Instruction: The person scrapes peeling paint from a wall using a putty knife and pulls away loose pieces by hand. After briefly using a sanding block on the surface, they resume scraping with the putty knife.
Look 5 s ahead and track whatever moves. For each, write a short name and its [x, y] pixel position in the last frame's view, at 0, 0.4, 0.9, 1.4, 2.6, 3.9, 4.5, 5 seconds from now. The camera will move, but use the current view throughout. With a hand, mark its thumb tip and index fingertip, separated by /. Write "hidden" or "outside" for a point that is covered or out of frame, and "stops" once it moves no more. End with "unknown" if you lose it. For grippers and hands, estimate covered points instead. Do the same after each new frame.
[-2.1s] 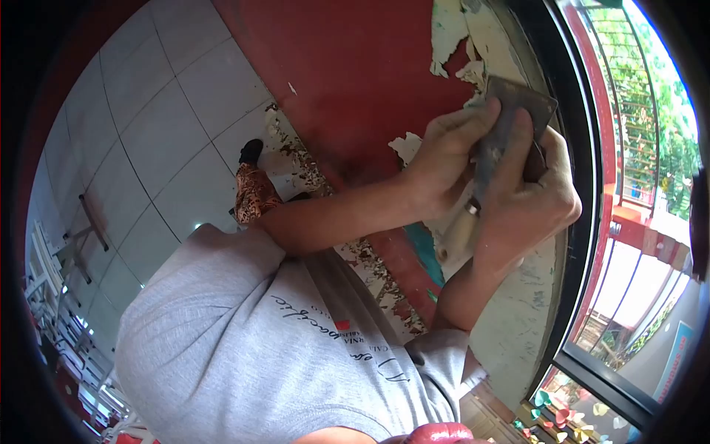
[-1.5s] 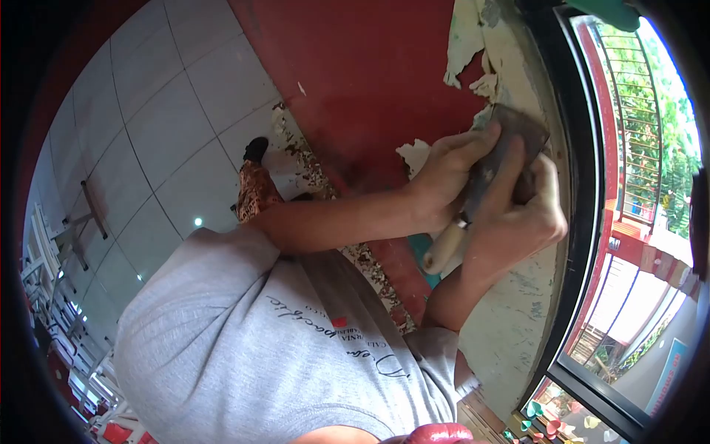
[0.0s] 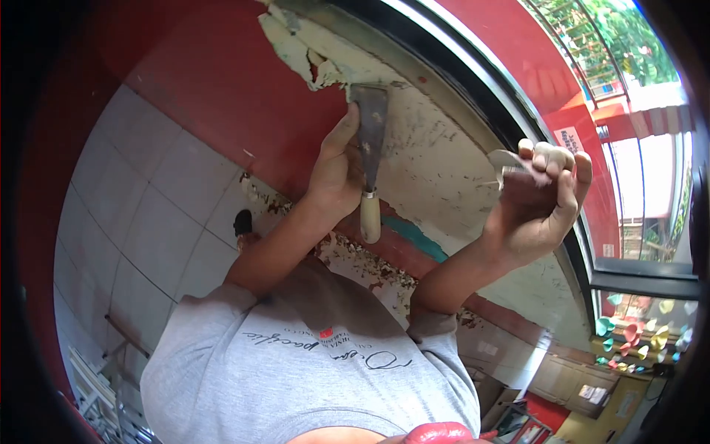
putty knife with wooden handle: [371, 150] [373, 153] [372, 154] [374, 149] [390, 145] [367, 112] [368, 112] [369, 105]
folded brown sandpaper: [524, 183] [519, 168] [557, 221] [591, 209] [576, 192] stops
left hand: [349, 102]/[367, 118] [355, 105]/[371, 117] [353, 105]/[372, 111] [353, 108]/[370, 111] [357, 112]/[392, 113] [349, 104]/[375, 107] [343, 96]/[373, 96] [340, 91]/[370, 93]
right hand: [575, 182]/[574, 157] [513, 161]/[538, 156] [563, 220]/[579, 206] [587, 208]/[602, 213] [381, 147]/[405, 122] [371, 120]/[383, 121] [370, 114]/[383, 119] [365, 111]/[378, 110]

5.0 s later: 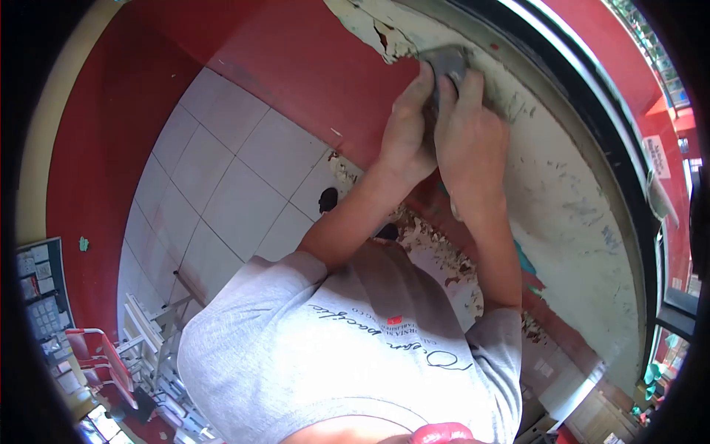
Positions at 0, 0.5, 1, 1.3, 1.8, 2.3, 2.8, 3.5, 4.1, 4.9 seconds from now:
putty knife with wooden handle: [444, 78] [426, 64] [421, 56] [413, 49] [395, 27] [413, 43] [441, 72] [401, 31] [429, 46] [454, 80]
left hand: [413, 63]/[445, 66] [403, 51]/[443, 51] [399, 43]/[438, 44] [396, 43]/[438, 41] [391, 46]/[424, 46] [398, 51]/[430, 45] [419, 62]/[457, 62] [387, 40]/[419, 36] [413, 57]/[447, 54] [436, 65]/[470, 64]
right hand: [440, 83]/[454, 83] [423, 65]/[440, 66] [417, 55]/[437, 56] [406, 50]/[433, 48] [422, 63]/[443, 61] [409, 51]/[434, 50] [429, 58]/[450, 55] [410, 60]/[436, 52] [411, 50]/[437, 47] [443, 85]/[470, 88]

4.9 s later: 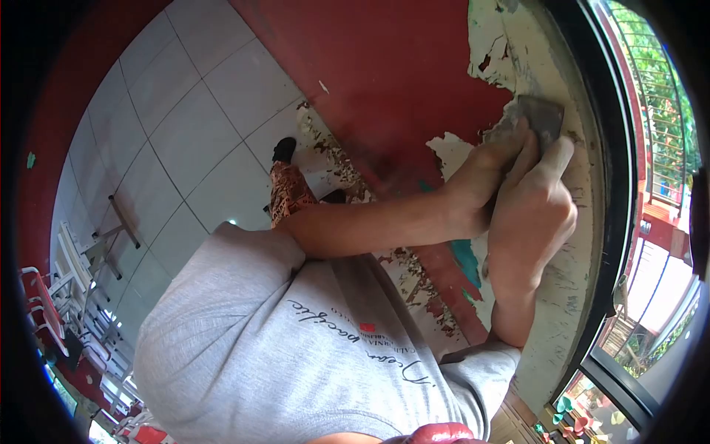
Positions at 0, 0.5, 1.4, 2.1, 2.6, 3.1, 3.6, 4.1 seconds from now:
putty knife with wooden handle: [532, 133] [521, 92] [527, 72] [518, 53] outside [508, 20] [501, 183] [460, 262]
large cream flap of peeling paint: [485, 44] [485, 44] [485, 44] [485, 44] [485, 44] [485, 44] [485, 44] [458, 7]
left hand: [521, 107]/[555, 130] [506, 87]/[538, 116] [509, 70]/[545, 94] [481, 39]/[523, 62] [487, 24]/[526, 36] [486, 31]/[519, 52] [498, 147]/[506, 165] [444, 22]/[418, 3]
right hand: [522, 134]/[540, 148] [521, 114]/[535, 123] [526, 91]/[541, 105] [513, 60]/[532, 77] [495, 15]/[523, 32] [498, 31]/[519, 59] [503, 173]/[530, 167] [465, 253]/[473, 251]

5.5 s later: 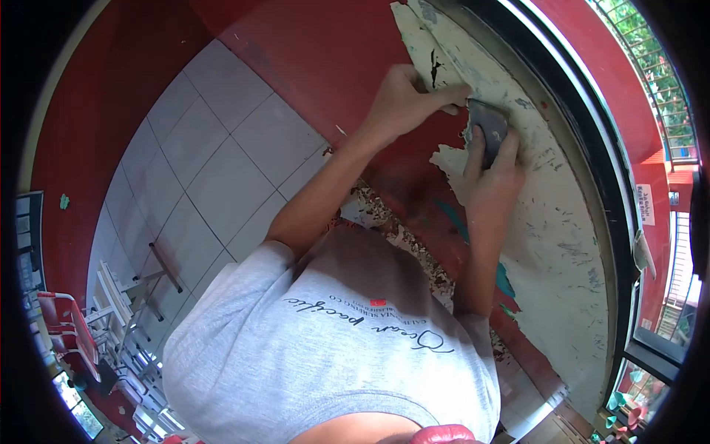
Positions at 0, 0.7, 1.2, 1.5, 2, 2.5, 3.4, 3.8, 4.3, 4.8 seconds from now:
putty knife with wooden handle: [488, 139] [500, 150] [502, 149] [505, 153] [512, 154] [509, 146] [509, 151] [507, 138] [517, 140] [515, 140]
large cream flap of peeling paint: [422, 53] [434, 50] [440, 54] [441, 53] [448, 56] [449, 60] [456, 68] [457, 58] [467, 51] [460, 54]
left hand: [462, 92]/[460, 88] [472, 101]/[469, 95] [472, 106]/[473, 99] [472, 106]/[473, 101] [470, 108]/[477, 102] [465, 114]/[473, 109] [472, 112]/[473, 104] [471, 98]/[471, 90] [476, 81]/[467, 69] [478, 85]/[470, 80]
right hand: [478, 131]/[492, 124] [489, 147]/[503, 140] [491, 147]/[505, 144] [492, 152]/[508, 149] [498, 151]/[518, 149] [494, 147]/[512, 144] [495, 146]/[511, 147] [496, 131]/[514, 131] [498, 125]/[519, 125] [501, 137]/[520, 139]

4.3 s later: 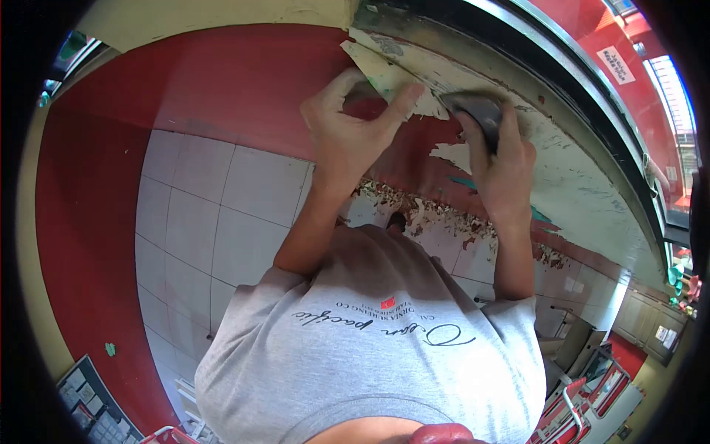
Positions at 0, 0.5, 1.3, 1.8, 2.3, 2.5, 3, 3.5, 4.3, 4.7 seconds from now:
putty knife with wooden handle: [484, 120] [481, 119] [466, 110] [463, 110] [472, 113] [470, 113] [455, 98] [463, 107] [457, 102] [440, 91]
left hand: [411, 83]/[394, 72] [415, 84]/[404, 78] [406, 81]/[401, 78] [403, 78]/[402, 77] [400, 78]/[401, 77] [405, 85]/[405, 85] [403, 84]/[407, 82] [393, 83]/[395, 84] [392, 91]/[396, 89] [392, 89]/[396, 89]
right hand: [457, 113]/[478, 101] [466, 124]/[486, 115] [450, 111]/[468, 104] [446, 109]/[466, 102] [448, 107]/[470, 101] [452, 114]/[475, 108] [441, 105]/[464, 93] [447, 107]/[466, 96] [436, 103]/[457, 95] [421, 92]/[449, 84]

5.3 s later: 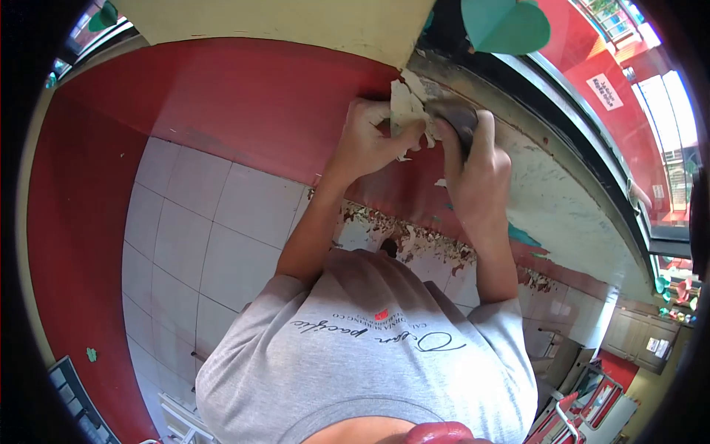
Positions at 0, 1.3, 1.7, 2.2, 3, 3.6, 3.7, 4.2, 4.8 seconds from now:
putty knife with wooden handle: [461, 122] [504, 148] [521, 196] [505, 203] [497, 158] [502, 164] [498, 157] stops
large cream flap of peeling paint: [406, 109] [435, 118] [421, 111] [418, 114] stops
left hand: [419, 127]/[421, 126] [436, 119]/[437, 115] [447, 113]/[443, 107] [451, 123]/[441, 120] [453, 123]/[447, 120] [453, 124]/[449, 120] [451, 123]/[446, 120] [448, 122]/[443, 121] [438, 127]/[437, 127]
right hand: [443, 128]/[467, 119] [488, 140]/[507, 133] [511, 189]/[529, 187] [498, 204]/[506, 201] [493, 165]/[507, 160] [491, 167]/[507, 165] [486, 161]/[503, 157] stops

